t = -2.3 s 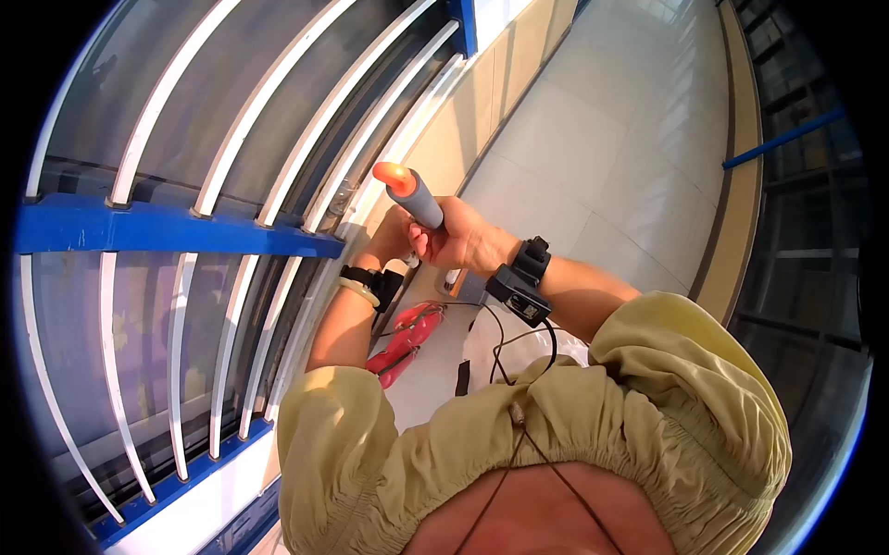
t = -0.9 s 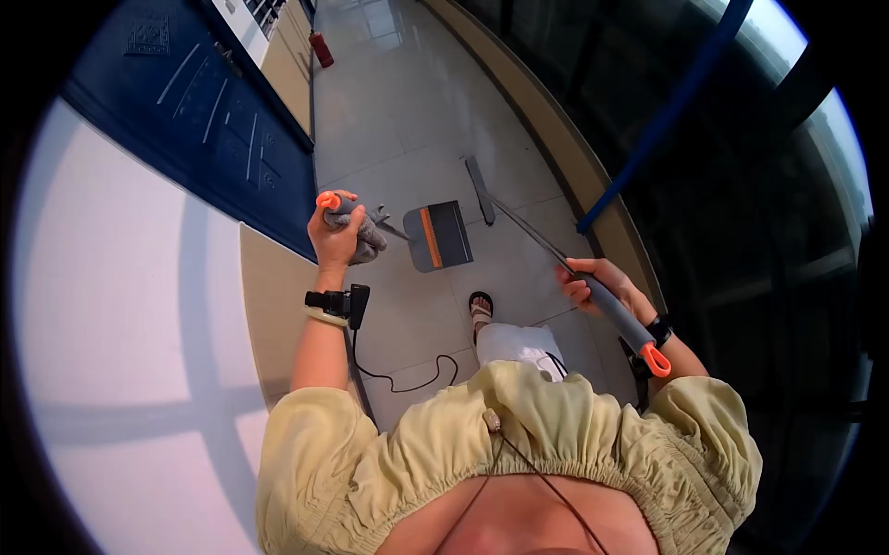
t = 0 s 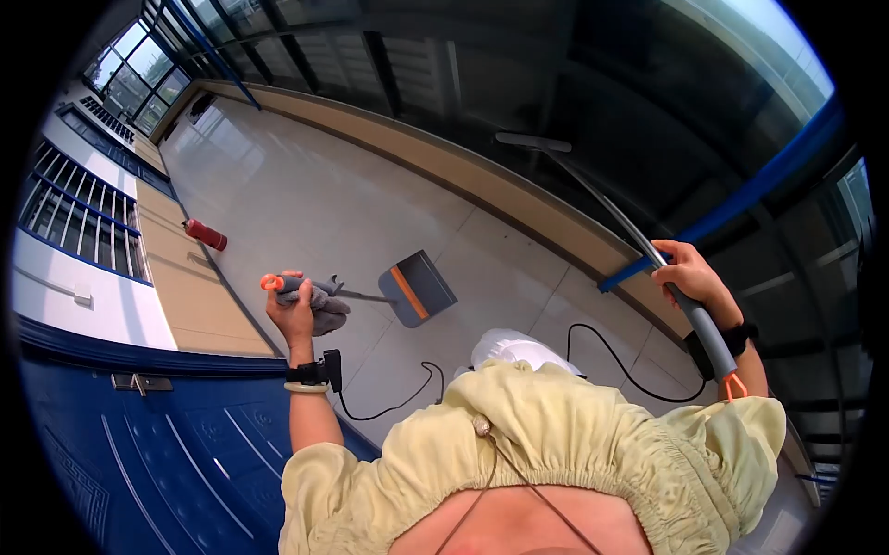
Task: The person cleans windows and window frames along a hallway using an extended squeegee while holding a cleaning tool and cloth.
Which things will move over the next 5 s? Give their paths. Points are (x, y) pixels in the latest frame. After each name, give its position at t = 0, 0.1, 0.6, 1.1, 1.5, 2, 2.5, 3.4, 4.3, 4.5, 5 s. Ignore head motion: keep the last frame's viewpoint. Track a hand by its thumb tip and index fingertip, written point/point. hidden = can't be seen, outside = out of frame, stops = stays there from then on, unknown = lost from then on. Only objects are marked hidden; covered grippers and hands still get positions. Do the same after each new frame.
long-handled gray squeegee: (628, 226) (621, 203) (540, 186) (525, 213) (526, 236) (541, 256) (555, 230) (518, 188) (542, 113) (518, 82) (494, 130)
gray and orange long-handled dustpan: (408, 291) (401, 257) (372, 216) (357, 222) (369, 229) (378, 225) (391, 212) (384, 193) (388, 151) (371, 141) (381, 128)
gray cloth: (326, 312) (327, 271) (332, 203) (317, 203) (327, 206) (329, 207) (331, 203) (331, 191) (354, 141) (340, 129) (337, 124)
left hand: (307, 283)/(298, 278) (311, 241)/(303, 236) (331, 185)/(328, 178) (321, 185)/(318, 178) (332, 187)/(329, 179) (333, 189)/(331, 182) (331, 187)/(327, 179) (330, 178)/(325, 170) (353, 128)/(350, 121) (342, 118)/(340, 112) (337, 114)/(335, 108)
right hand: (658, 278)/(644, 258) (654, 255)/(642, 235) (544, 271)/(565, 246) (495, 282)/(533, 267) (500, 281)/(524, 271) (529, 277)/(546, 277) (549, 234)/(546, 235) (508, 203)/(507, 205) (556, 129)/(551, 127) (529, 100)/(530, 90) (501, 142)/(503, 141)

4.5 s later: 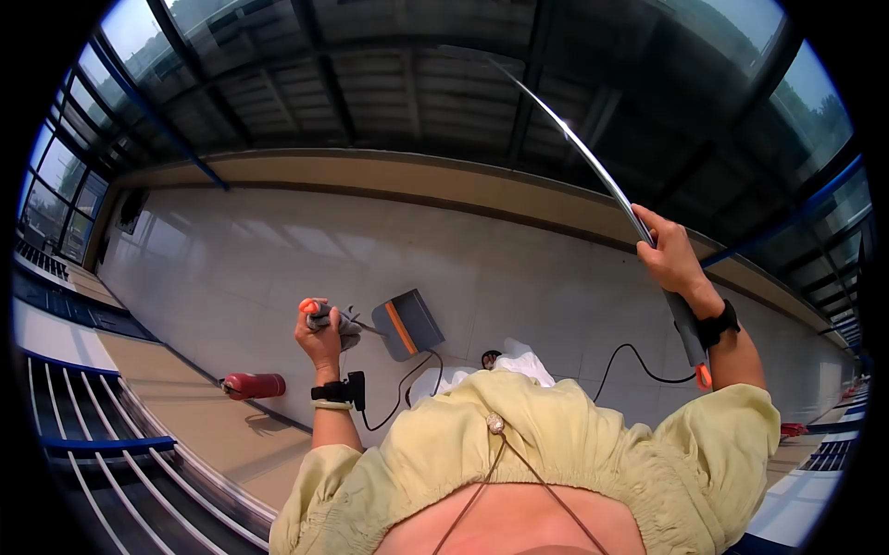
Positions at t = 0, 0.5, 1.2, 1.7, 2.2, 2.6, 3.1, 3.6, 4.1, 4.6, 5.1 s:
long-handled gray squeegee: (608, 183) (543, 210) (524, 203) (498, 148) (427, 134) (506, 152) (464, 164) (488, 158) (550, 196) (381, 149) (366, 128)
gray and orange long-handled dustpan: (400, 326) (392, 285) (366, 290) (355, 288) (361, 269) (357, 271) (373, 222) (356, 207) (384, 195) (313, 205) (213, 225)
gray cloth: (346, 332) (330, 313) (334, 293) (312, 294) (306, 299) (305, 278) (288, 268) (300, 217) (306, 222) (241, 237) (190, 248)
left hand: (333, 309)/(324, 303) (317, 295)/(307, 288) (327, 272)/(317, 264) (302, 271)/(293, 265) (294, 278)/(283, 274) (291, 260)/(280, 254) (265, 244)/(254, 241) (289, 199)/(280, 194) (284, 200)/(274, 195) (225, 223)/(216, 221) (183, 237)/(176, 234)
right hand: (646, 241)/(633, 201) (569, 241)/(562, 225) (550, 250)/(558, 261) (541, 210)/(540, 187) (450, 161)/(449, 150) (562, 213)/(558, 200) (500, 195)/(496, 187) (518, 173)/(514, 164) (604, 244)/(601, 232) (423, 177)/(422, 172) (397, 192)/(405, 186)

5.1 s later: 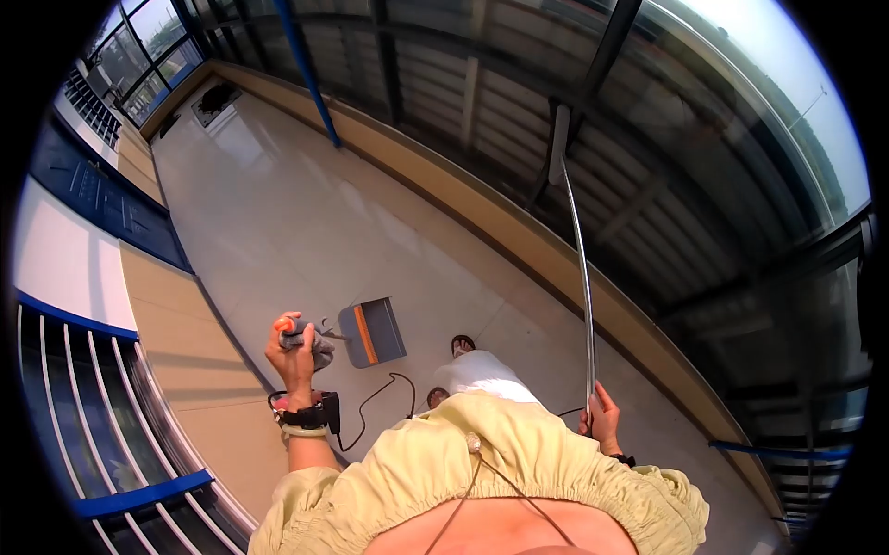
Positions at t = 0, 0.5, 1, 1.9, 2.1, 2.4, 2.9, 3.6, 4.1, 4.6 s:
long-handled gray squeegee: (585, 284) (482, 150) (444, 159) (566, 271) (565, 224) (557, 207) (467, 194) (385, 99) (319, 68) (355, 103)
gray and orange long-handled dustpan: (365, 333) (344, 249) (355, 214) (285, 248) (290, 238) (316, 220) (304, 215) (239, 166) (246, 142) (255, 120)
gray cloth: (321, 352) (279, 256) (260, 250) (252, 238) (256, 241) (257, 243) (240, 235) (203, 183) (198, 166) (219, 132)
left hand: (310, 326)/(298, 316) (261, 232)/(250, 226) (239, 231)/(228, 226) (253, 217)/(249, 207) (256, 221)/(251, 212) (254, 220)/(248, 212) (232, 218)/(226, 212) (196, 171)/(189, 168) (190, 158)/(184, 156) (213, 124)/(208, 122)
right hand: (591, 397)/(593, 382) (517, 221)/(518, 209) (465, 193)/(467, 185) (577, 350)/(591, 330) (594, 351)/(615, 316) (570, 335)/(594, 299) (492, 235)/(500, 229) (408, 148)/(414, 145) (329, 85)/(334, 84) (371, 123)/(374, 122)

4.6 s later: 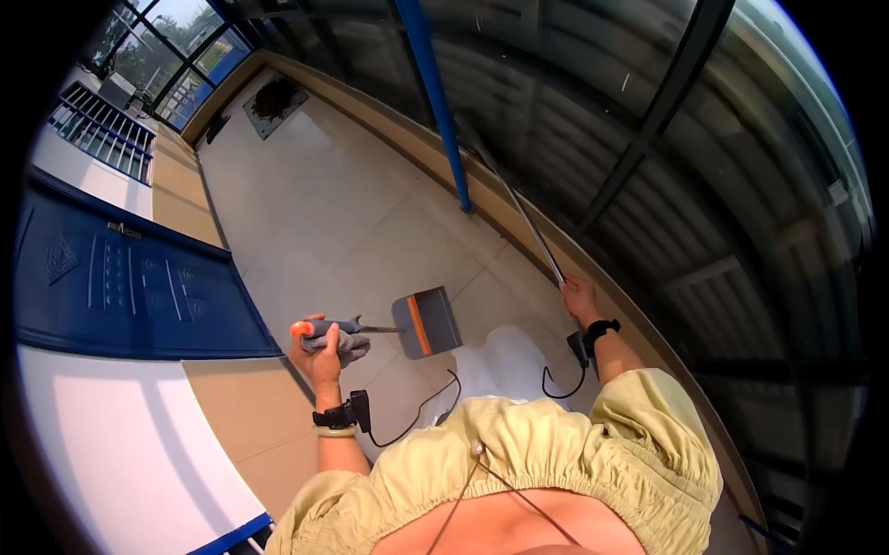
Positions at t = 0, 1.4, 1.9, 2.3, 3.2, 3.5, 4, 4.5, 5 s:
long-handled gray squeegee: (533, 232) (513, 206) (500, 226) (564, 290) (590, 330) (554, 251) (464, 41) (371, 29) (341, 33)
gray and orange long-handled dustpan: (418, 325) (424, 325) (426, 325) (438, 338) (415, 338) (401, 323) (319, 219) (245, 133) (228, 105)
gray cloth: (353, 347) (358, 351) (361, 346) (360, 354) (358, 354) (343, 354) (246, 241) (199, 172) (194, 130)
left hand: (333, 326)/(320, 319) (341, 328)/(328, 321) (346, 325)/(333, 315) (348, 329)/(339, 320) (346, 333)/(335, 324) (326, 331)/(313, 325) (230, 220)/(219, 215) (188, 166)/(182, 165) (188, 128)/(183, 127)
right hand: (563, 283)/(562, 274) (533, 246)/(533, 235) (514, 258)/(516, 250) (587, 373)/(591, 361) (613, 415)/(617, 401) (609, 353)/(610, 337) (520, 104)/(520, 99) (396, 61)/(406, 58) (361, 54)/(367, 51)

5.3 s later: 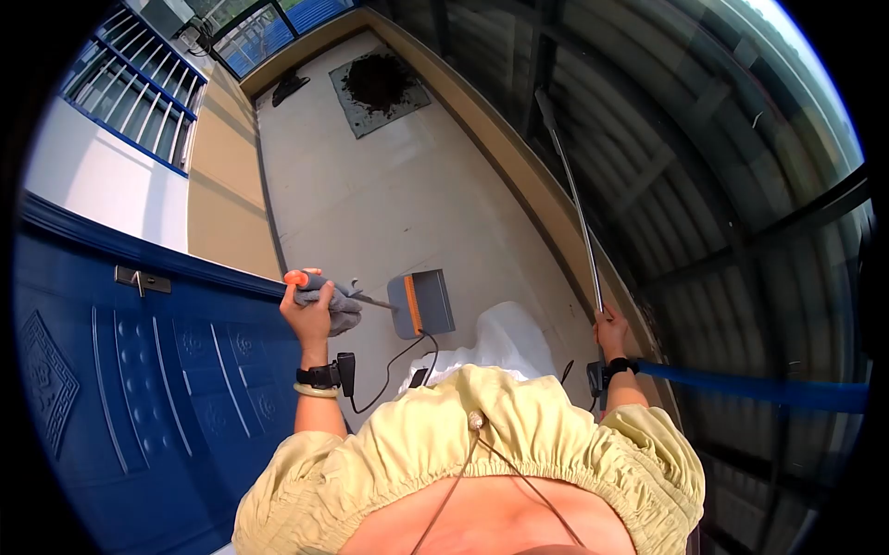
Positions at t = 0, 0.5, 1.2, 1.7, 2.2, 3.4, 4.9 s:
long-handled gray squeegee: (585, 239) (622, 390) (608, 305) (541, 183) (460, 135) (302, 55) (271, 43)
gray and orange long-handled dustpan: (414, 305) (430, 283) (494, 266) (403, 232) (287, 185) (239, 85) (259, 45)
gray cloth: (343, 314) (391, 249) (381, 242) (341, 229) (250, 200) (215, 103) (240, 59)
left hand: (327, 285)/(316, 275) (397, 226)/(395, 214) (373, 209)/(364, 198) (333, 205)/(322, 199) (243, 189)/(235, 186) (208, 100)/(203, 100) (241, 52)/(244, 56)
right hand: (598, 310)/(603, 300) (576, 489)/(589, 481) (613, 384)/(621, 377) (580, 259)/(583, 251) (487, 191)/(490, 191) (320, 57)/(324, 57) (272, 44)/(276, 45)

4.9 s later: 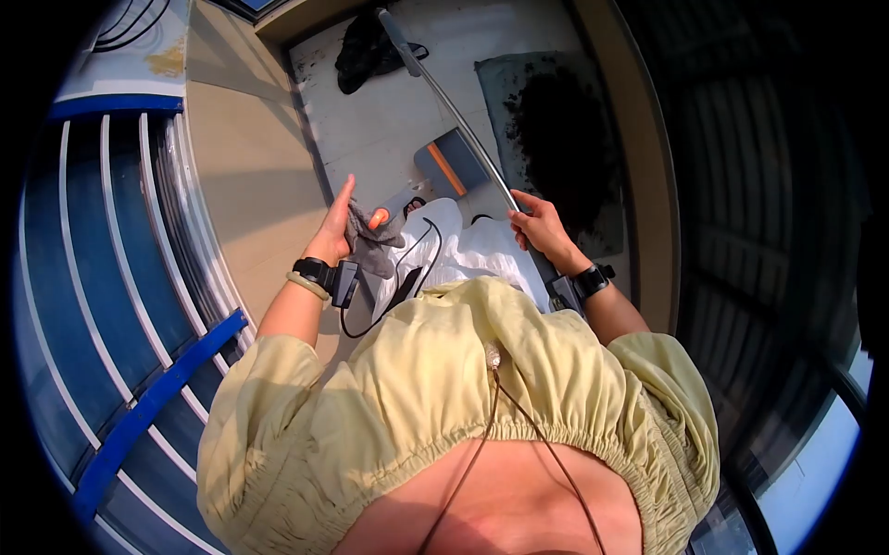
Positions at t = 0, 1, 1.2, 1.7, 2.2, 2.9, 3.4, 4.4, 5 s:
long-handled gray squeegee: (479, 150) (659, 110) (662, 87) (630, 25) outside outside outside outside outside
gray and orange long-handled dustpan: (444, 169) outside outside outside outside outside outside outside outside
gray cloth: (375, 243) (464, 38) outside outside outside outside outside outside outside
left hand: (352, 169)/(374, 200) (466, 3)/(476, 15) outside outside outside outside outside outside outside
right hand: (511, 214)/(508, 193) (646, 151)/(659, 137) (655, 116)/(666, 107) (629, 48)/(636, 41) (613, 5)/(618, 1) outside outside outside outside

